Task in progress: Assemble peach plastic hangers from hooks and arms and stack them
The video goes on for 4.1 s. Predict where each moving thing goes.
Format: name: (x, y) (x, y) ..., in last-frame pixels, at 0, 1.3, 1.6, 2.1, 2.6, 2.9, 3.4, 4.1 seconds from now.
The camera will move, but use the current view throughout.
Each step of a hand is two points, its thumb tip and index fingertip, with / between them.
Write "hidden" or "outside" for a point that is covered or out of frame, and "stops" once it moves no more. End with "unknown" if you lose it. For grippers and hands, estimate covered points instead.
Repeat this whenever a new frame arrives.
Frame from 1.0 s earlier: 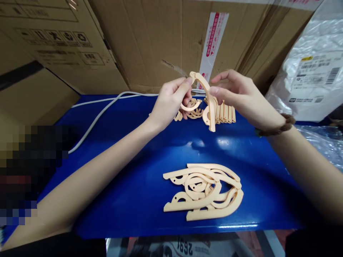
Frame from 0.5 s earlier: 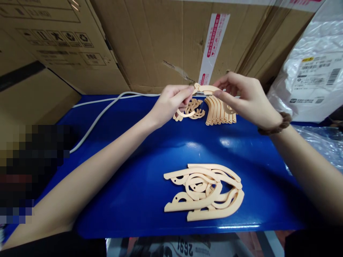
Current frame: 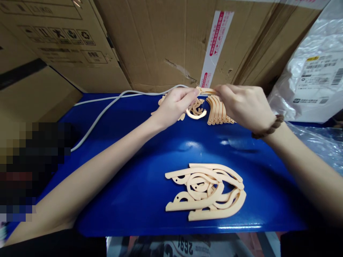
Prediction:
peach folding hanger section: (208, 91) (217, 80) (211, 94) (225, 79) (235, 109) (235, 110) (235, 110) hidden
peach folding hanger: (198, 189) (198, 189) (198, 189) (198, 189) (198, 189) (198, 189) (198, 189) (207, 175)
peach hanger end piece: hidden (193, 104) (204, 117) (179, 86) (156, 106) (157, 107) (158, 108) hidden
left hand: (199, 89)/(188, 106) (201, 84)/(202, 92) (207, 95)/(211, 103) (179, 84)/(181, 94) (163, 103)/(155, 107) (162, 105)/(156, 108) (162, 107)/(158, 110) (189, 105)/(184, 112)
right hand: (220, 95)/(214, 95) (232, 86)/(232, 81) (220, 97)/(218, 100) (229, 83)/(231, 96) (237, 107)/(236, 107) (237, 113)/(233, 112) (235, 110)/(229, 108) (205, 158)/(207, 157)

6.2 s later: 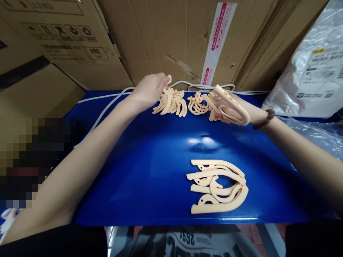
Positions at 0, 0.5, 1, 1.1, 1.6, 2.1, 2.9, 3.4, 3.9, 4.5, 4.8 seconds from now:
peach folding hanger: (232, 106) (242, 100) (222, 102) (203, 91) (195, 102) (196, 100) (198, 110) (201, 104) (200, 109) (212, 87) (239, 85)
peach hanger end piece: (167, 93) (161, 102) hidden hidden hidden hidden hidden hidden hidden hidden hidden
peach hanger arm: hidden hidden hidden hidden hidden (214, 88) (237, 102) (237, 104) hidden hidden hidden
peach hanger hook: hidden hidden hidden hidden hidden hidden hidden hidden hidden (192, 81) (199, 101)
left hand: (169, 80)/(167, 92) (167, 90)/(162, 91) (212, 100)/(221, 118) (200, 96)/(208, 98) (202, 107)/(208, 103) (200, 120)/(207, 110) (195, 122)/(203, 114) (205, 107)/(200, 113) (198, 89)/(194, 98) (195, 90)/(196, 92) (196, 95)/(199, 104)
right hand: (209, 110)/(213, 110) (213, 103)/(216, 108) unknown

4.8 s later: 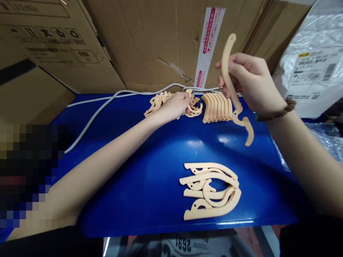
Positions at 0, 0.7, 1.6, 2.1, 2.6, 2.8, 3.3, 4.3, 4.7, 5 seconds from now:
peach folding hanger: (230, 87) (228, 66) (223, 78) (220, 93) (211, 104) (211, 104) (210, 105) hidden hidden hidden
peach folding hanger: (213, 194) (213, 194) (213, 194) (213, 194) (213, 194) (213, 194) (213, 194) (216, 183) (224, 156) (229, 154)
peach hanger end piece: hidden (192, 99) (195, 98) (160, 99) (160, 100) (160, 101) (163, 102) hidden hidden hidden
left hand: (189, 97)/(193, 106) (194, 79)/(198, 98) (192, 99)/(195, 106) (163, 95)/(161, 100) (163, 95)/(158, 98) (163, 97)/(158, 99) (168, 96)/(164, 98) (192, 156)/(194, 150) (206, 119)/(205, 117) (204, 103)/(200, 115)
right hand: (225, 66)/(217, 70) (248, 50)/(257, 40) (222, 79)/(219, 90) (221, 91)/(216, 90) (216, 110)/(207, 110) (216, 110)/(208, 111) (216, 109)/(210, 109) (201, 159)/(201, 152) (211, 119)/(209, 115) (214, 105)/(214, 103)

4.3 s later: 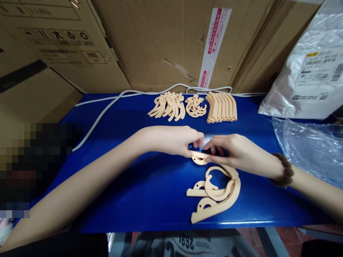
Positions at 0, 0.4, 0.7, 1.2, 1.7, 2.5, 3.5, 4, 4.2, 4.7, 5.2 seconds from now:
peach folding hanger: (221, 183) (230, 156) (235, 154) (266, 114) (264, 107) (198, 105) (200, 90) (200, 97) (188, 108) (182, 104) (194, 110)
peach hanger end piece: hidden hidden (213, 118) (178, 92) hidden hidden hidden hidden hidden hidden hidden
left hand: (197, 155)/(199, 150) (211, 119)/(210, 118) (210, 103)/(206, 115) (177, 86)/(171, 97) unknown
right hand: (206, 159)/(205, 152) (216, 119)/(214, 115) (219, 105)/(219, 103) (224, 85)/(221, 98) (234, 68)/(223, 70) (206, 101)/(206, 95) (211, 90)/(212, 103) (221, 93)/(222, 96) (219, 92)/(220, 96) (219, 91)/(220, 97) (219, 95)/(218, 97)

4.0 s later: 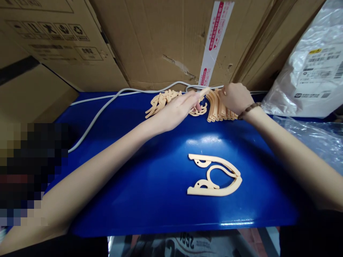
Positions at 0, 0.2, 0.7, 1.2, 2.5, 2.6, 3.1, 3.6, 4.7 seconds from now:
peach folding hanger: (202, 95) (189, 107) (183, 102) (196, 109) (212, 102) (212, 101) (209, 88) (211, 85) (260, 111)
peach hanger hook: hidden hidden hidden hidden hidden hidden hidden (184, 99) (199, 99)
left hand: (199, 91)/(201, 110) (200, 89)/(198, 110) (194, 84)/(195, 100) (210, 102)/(203, 109) (220, 90)/(216, 103) (220, 90)/(216, 103) (202, 85)/(204, 86) (193, 87)/(200, 92) (200, 92)/(197, 97)
right hand: (222, 91)/(223, 94) (220, 90)/(221, 94) (220, 89)/(221, 95) (220, 94)/(219, 95) (223, 94)/(218, 96) (222, 92)/(218, 97) (212, 97)/(209, 84) (219, 89)/(214, 80) (229, 80)/(219, 90)

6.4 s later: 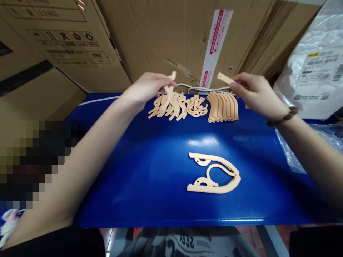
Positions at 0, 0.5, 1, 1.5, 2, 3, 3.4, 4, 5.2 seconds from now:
peach folding hanger: (226, 79) (228, 103) (229, 106) (229, 107) (233, 108) hidden hidden hidden hidden
peach folding hanger: (215, 174) (215, 174) (215, 174) (215, 174) (215, 174) (215, 170) (225, 145) (262, 127) (189, 95)
peach hanger end piece: (168, 91) (164, 105) (173, 105) hidden hidden hidden hidden hidden hidden
peach hanger end piece: hidden hidden hidden hidden hidden hidden (200, 132) (185, 105) hidden
left hand: (173, 81)/(176, 89) (170, 97)/(169, 91) (180, 109)/(176, 95) (179, 102)/(169, 84) (200, 115)/(201, 96) (207, 104)/(213, 100) (210, 109)/(210, 115) (190, 85)/(187, 98) (197, 94)/(201, 94)
right hand: (229, 85)/(228, 90) (230, 103)/(226, 100) (231, 106)/(224, 103) (228, 109)/(223, 103) (232, 106)/(229, 100) (205, 146)/(207, 146) (212, 112)/(211, 106) (222, 87)/(218, 100) (209, 93)/(208, 86)

